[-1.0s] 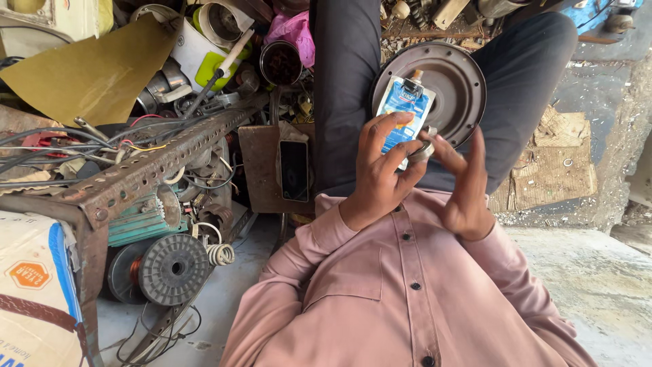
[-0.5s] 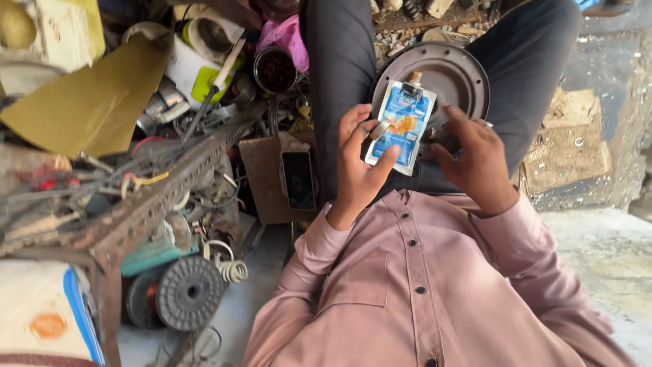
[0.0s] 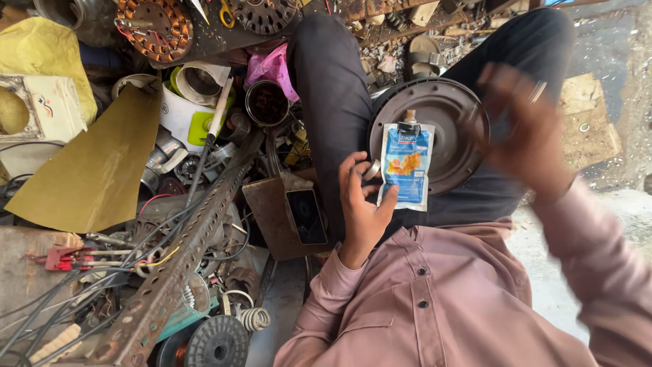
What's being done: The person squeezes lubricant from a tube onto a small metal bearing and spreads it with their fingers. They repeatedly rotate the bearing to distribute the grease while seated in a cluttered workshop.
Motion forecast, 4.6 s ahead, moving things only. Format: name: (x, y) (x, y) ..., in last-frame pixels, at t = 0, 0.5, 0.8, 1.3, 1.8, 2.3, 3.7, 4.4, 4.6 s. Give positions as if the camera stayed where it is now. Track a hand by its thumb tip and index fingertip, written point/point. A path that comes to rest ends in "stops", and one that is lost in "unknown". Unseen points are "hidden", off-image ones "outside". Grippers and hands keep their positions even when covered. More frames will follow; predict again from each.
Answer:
blue and white lubricant pouch: (406, 164) (421, 148) (438, 128) (425, 116) (408, 150) (446, 145) (491, 232) stops
small silver metal bearing: (372, 170) (374, 167) (394, 127) (401, 113) (372, 131) (401, 133) (471, 210) stops
smaller metal bearing: hidden hidden hidden hidden hidden (530, 43) (542, 194) (528, 188) (528, 208)
left hand: (395, 187)/(374, 164) (401, 168)/(380, 165) (414, 128)/(399, 117) (422, 128)/(398, 107) (391, 146)/(379, 133) (426, 140)/(407, 136) (491, 213)/(471, 203) stops

